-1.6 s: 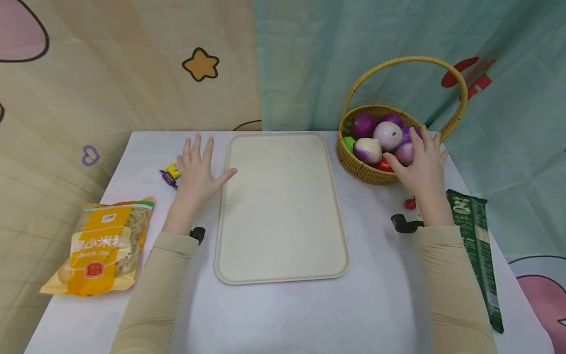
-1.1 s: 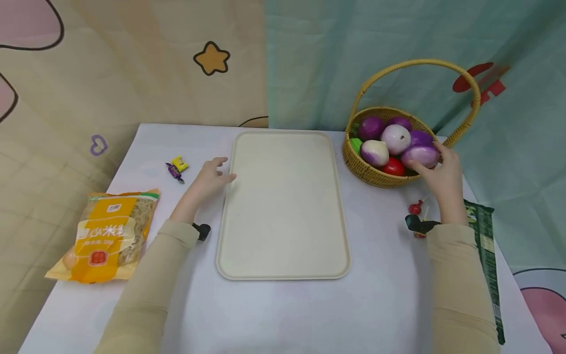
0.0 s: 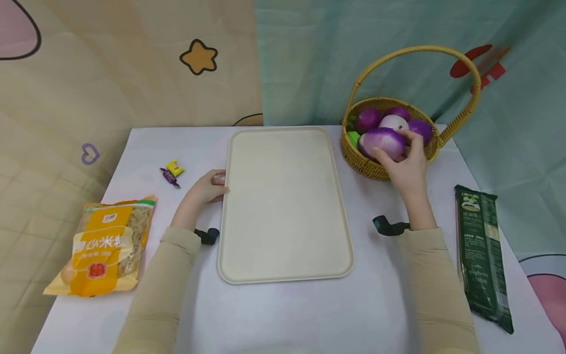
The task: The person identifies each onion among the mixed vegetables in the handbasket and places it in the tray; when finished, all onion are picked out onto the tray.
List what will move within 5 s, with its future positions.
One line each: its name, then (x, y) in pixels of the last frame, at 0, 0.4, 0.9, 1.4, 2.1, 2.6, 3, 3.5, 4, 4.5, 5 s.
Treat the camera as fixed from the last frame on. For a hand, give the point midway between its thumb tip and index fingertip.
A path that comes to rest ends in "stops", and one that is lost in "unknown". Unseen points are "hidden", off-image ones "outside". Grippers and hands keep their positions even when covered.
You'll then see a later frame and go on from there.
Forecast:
violet onion with pale underside: (381, 145) (294, 158) (264, 163) (260, 164) stops
purple and cream onion: (372, 146) (372, 146) (372, 146) (372, 146) (372, 146) (372, 146) (372, 145) (351, 136) (294, 157) (287, 157) (284, 155)
right hand: (386, 139) (297, 153) (264, 163) (264, 167) (308, 136) (382, 134) (377, 143) (358, 130) (299, 146) (297, 150) (311, 138)

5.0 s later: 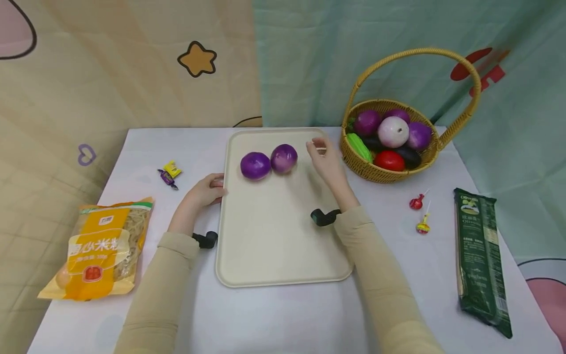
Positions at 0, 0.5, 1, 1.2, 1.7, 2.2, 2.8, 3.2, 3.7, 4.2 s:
whitish lilac onion: (393, 132) (392, 131) (388, 133) (390, 132) (396, 128) (326, 146) (313, 162) stops
right hand: (311, 140) (391, 120) (389, 128) (391, 128) (397, 123) (330, 141) (315, 156) (311, 161) (311, 164) (322, 159)

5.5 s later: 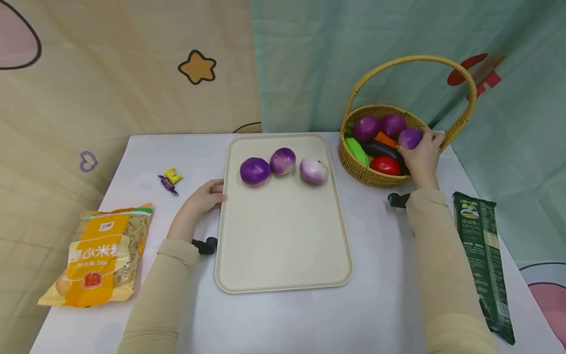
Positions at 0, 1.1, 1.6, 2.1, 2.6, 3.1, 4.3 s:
large lilac and purple onion: (410, 141) (277, 197) (257, 214) stops
dark magenta onion: (366, 128) (366, 128) (366, 128) (366, 128) (367, 129) (367, 129) (297, 209)
right hand: (412, 135) (286, 188) (260, 206) (301, 170) (370, 120) (369, 124) (293, 205)

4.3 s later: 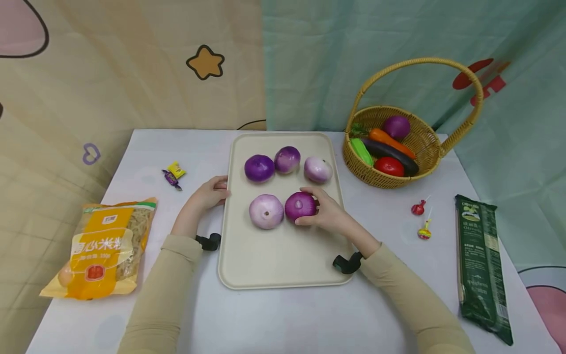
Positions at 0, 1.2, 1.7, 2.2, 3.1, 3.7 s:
right hand: (297, 203) (389, 114) (410, 112) (407, 118) (405, 118) unknown

